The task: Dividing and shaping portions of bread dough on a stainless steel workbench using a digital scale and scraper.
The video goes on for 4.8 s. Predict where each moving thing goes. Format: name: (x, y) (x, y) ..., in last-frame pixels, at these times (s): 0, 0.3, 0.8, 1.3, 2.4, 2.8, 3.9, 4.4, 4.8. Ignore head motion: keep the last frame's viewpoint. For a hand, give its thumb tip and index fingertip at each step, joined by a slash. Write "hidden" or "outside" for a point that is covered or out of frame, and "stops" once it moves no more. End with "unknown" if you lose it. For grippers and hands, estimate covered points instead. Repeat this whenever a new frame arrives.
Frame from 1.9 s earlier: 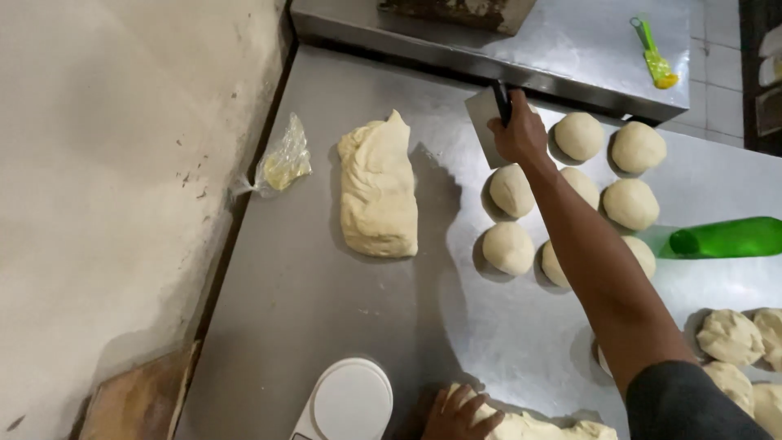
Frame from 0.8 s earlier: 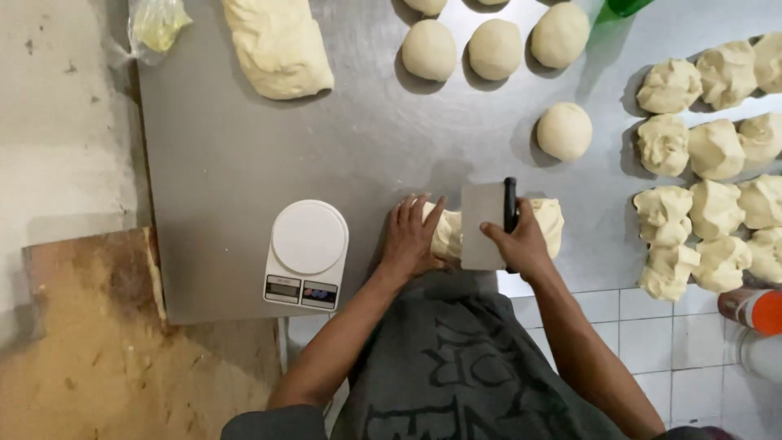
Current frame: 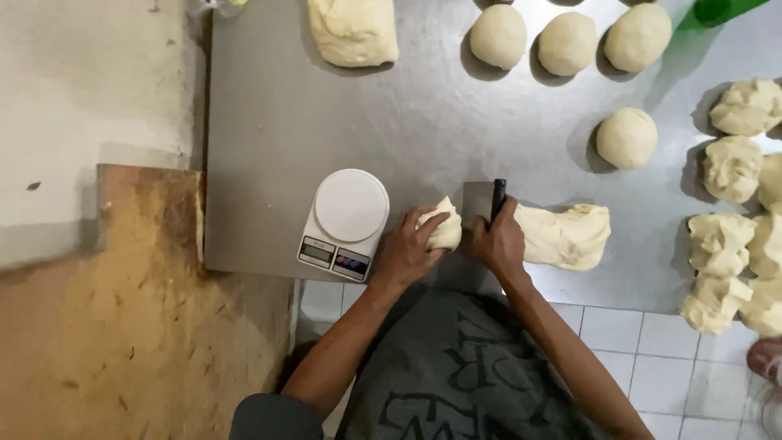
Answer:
metal dough scraper with black handle: (483, 210) (478, 214) (498, 223) (478, 246) (509, 218) (485, 238) (482, 227) (483, 233) (462, 241)
round dough portion: (440, 227) (354, 205) (333, 201) stops
left hand: (439, 249)/(446, 214) (363, 233)/(362, 192) (465, 258)/(452, 235) (450, 257)/(444, 247) (464, 234)/(453, 210) (457, 232)/(453, 219) (442, 233)/(439, 216) (446, 235)/(446, 226) (377, 229)/(364, 225)
right hand: (481, 217)/(505, 199) (474, 219)/(495, 200) (495, 222)/(499, 206) (475, 251)/(487, 221) (503, 214)/(511, 200) (479, 241)/(497, 216) (476, 228)/(484, 213) (476, 234)/(489, 221) (452, 243)/(467, 219)

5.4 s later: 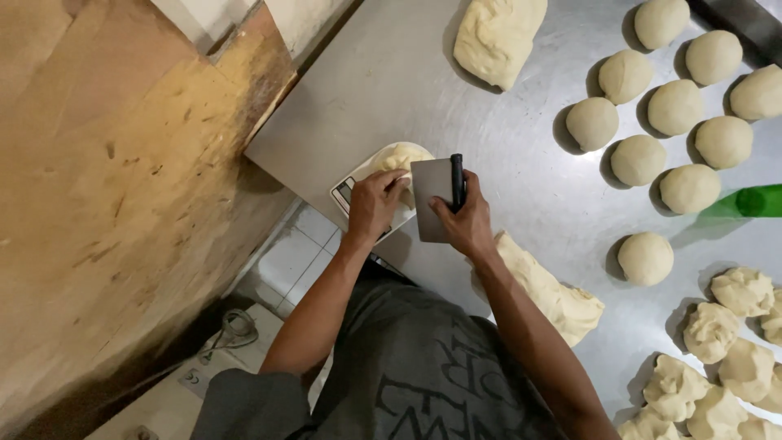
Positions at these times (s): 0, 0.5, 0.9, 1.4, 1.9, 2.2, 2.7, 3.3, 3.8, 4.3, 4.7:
metal dough scraper with black handle: (437, 198) (441, 180) (568, 224) (538, 260) (489, 229) (433, 201) (501, 188) (614, 374) (624, 335) (441, 197) (474, 196)
left hand: (408, 183)/(405, 173) (462, 236)/(469, 228) (500, 272)/(502, 262) (491, 269)/(500, 266) (415, 188)/(403, 176) (400, 178)/(397, 171) (492, 265)/(498, 248) (496, 292)/(509, 275) (426, 184)/(417, 172) (410, 181)/(408, 174) (456, 206)/(456, 201)
right hand: (433, 199)/(457, 174) (439, 183)/(455, 173) (559, 218)/(581, 207) (536, 259)/(552, 251) (482, 227)/(505, 215) (431, 202)/(454, 177) (495, 190)/(513, 181) (608, 362)/(635, 361) (617, 328)/(648, 329) (438, 197)/(458, 176) (468, 198)/(487, 184)

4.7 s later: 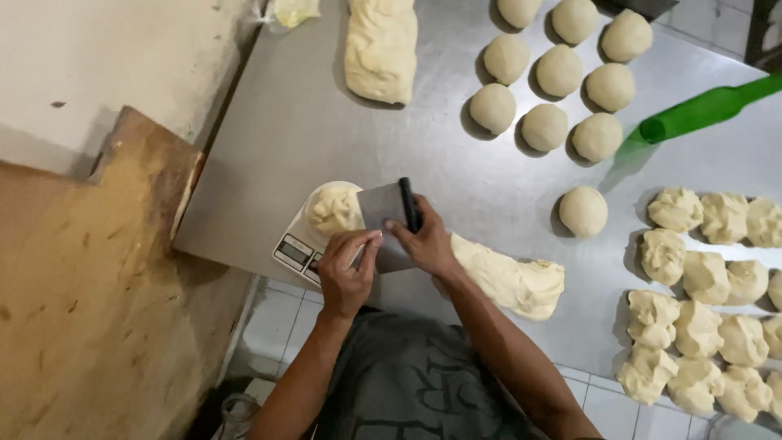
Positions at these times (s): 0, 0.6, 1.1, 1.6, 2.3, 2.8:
metal dough scraper with black handle: (390, 222) (583, 308) (596, 329) (589, 320) stops
round dough portion: (335, 209) (335, 209) (343, 206) (318, 195) (428, 226) (412, 226)
left hand: (377, 238)/(376, 233) (459, 277)/(465, 262) (370, 240)/(359, 193) (318, 164)/(314, 181) (410, 218)/(415, 205) (408, 197)/(423, 208)
right hand: (392, 221)/(406, 202) (585, 300)/(607, 298) (603, 322)/(614, 321) (486, 245)/(499, 224) (456, 212)/(453, 215) (464, 237)/(481, 209)

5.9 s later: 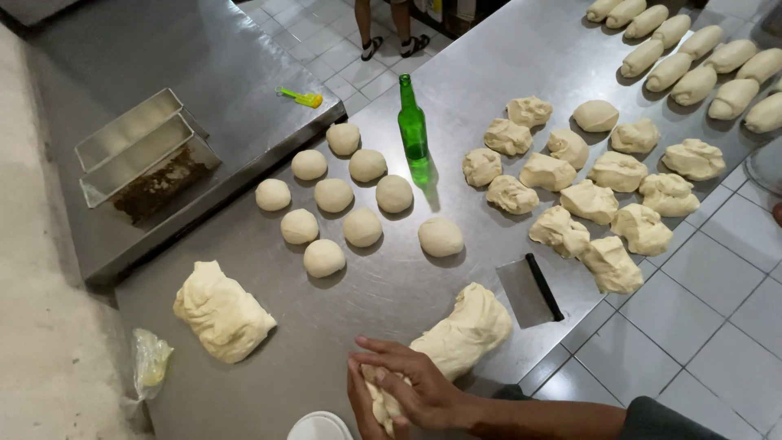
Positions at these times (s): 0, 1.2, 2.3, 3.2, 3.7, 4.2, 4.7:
metal dough scraper with black handle: (529, 291) (529, 291) (529, 293) (436, 329) (441, 336) (438, 335) (456, 342)
round dough portion: (386, 394) (412, 331) (403, 260) stops
round dough portion: hidden hidden hidden (425, 347) (379, 392) (312, 437) (312, 437)
right hand: (383, 371)/(360, 352) (400, 312)/(387, 300) (538, 293)/(552, 281) (443, 344)/(453, 328) (440, 343)/(451, 324) (437, 340)/(438, 330) (457, 351)/(460, 334)

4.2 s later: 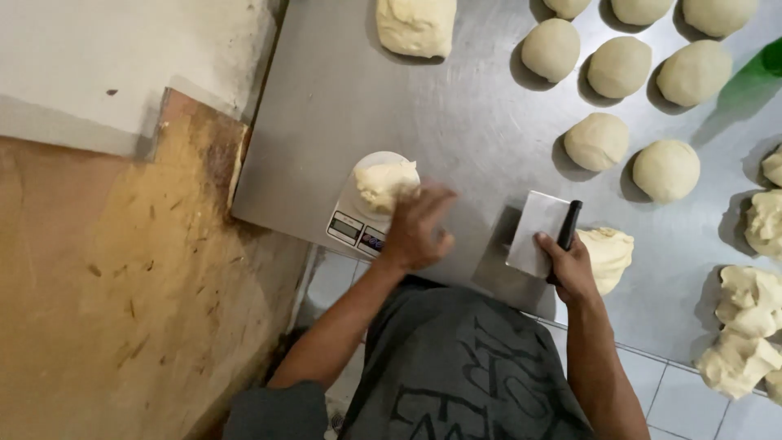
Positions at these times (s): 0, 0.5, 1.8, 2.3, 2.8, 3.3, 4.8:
metal dough scraper with black handle: (544, 235) (559, 259) (522, 239) (568, 255) (540, 256) (528, 243) (519, 248)
left hand: (446, 233)/(455, 195) (514, 268)/(514, 251) (386, 192)/(382, 178) (528, 248)/(529, 238) (512, 247)/(509, 249) (411, 190)/(408, 183) (462, 232)/(460, 211)
right hand: (538, 237)/(545, 229) (548, 265)/(563, 257) (514, 244)/(536, 240) (556, 257)/(567, 245) (529, 259)/(552, 253) (517, 247)/(541, 245) (507, 249)/(524, 245)

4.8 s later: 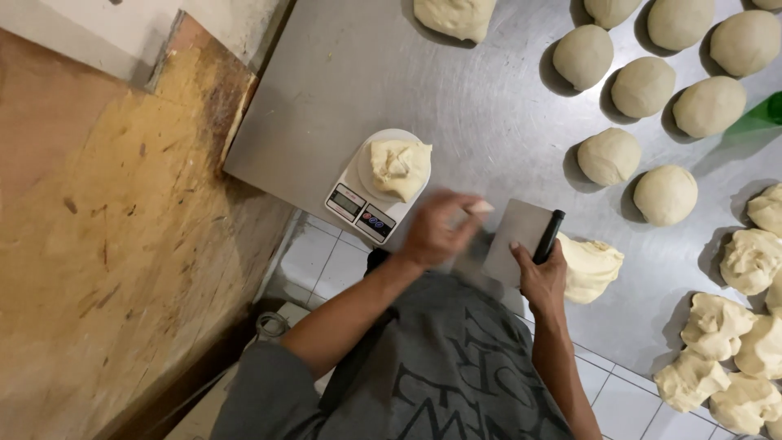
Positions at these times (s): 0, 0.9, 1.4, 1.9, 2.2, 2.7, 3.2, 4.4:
metal dough scraper with black handle: (524, 243) (581, 268) (542, 254) (527, 236) (557, 248) (566, 266) (553, 258) (566, 296)
round dough portion: (400, 167) (400, 167) (400, 167) (400, 167) (400, 167) (400, 167) (400, 167) (444, 180)
left hand: (479, 218)/(481, 196) (542, 253)/(542, 234) (517, 242)/(518, 238) (416, 175)/(417, 148) (472, 215)/(467, 182) (535, 242)/(535, 236) (528, 241)/(527, 233) (429, 147)/(436, 152)
right hand: (515, 243)/(531, 241) (571, 268)/(592, 266) (530, 257)/(551, 256) (517, 237)/(532, 232) (548, 248)/(564, 241) (557, 264)/(576, 258) (542, 258)/(560, 252) (449, 210)/(481, 167)

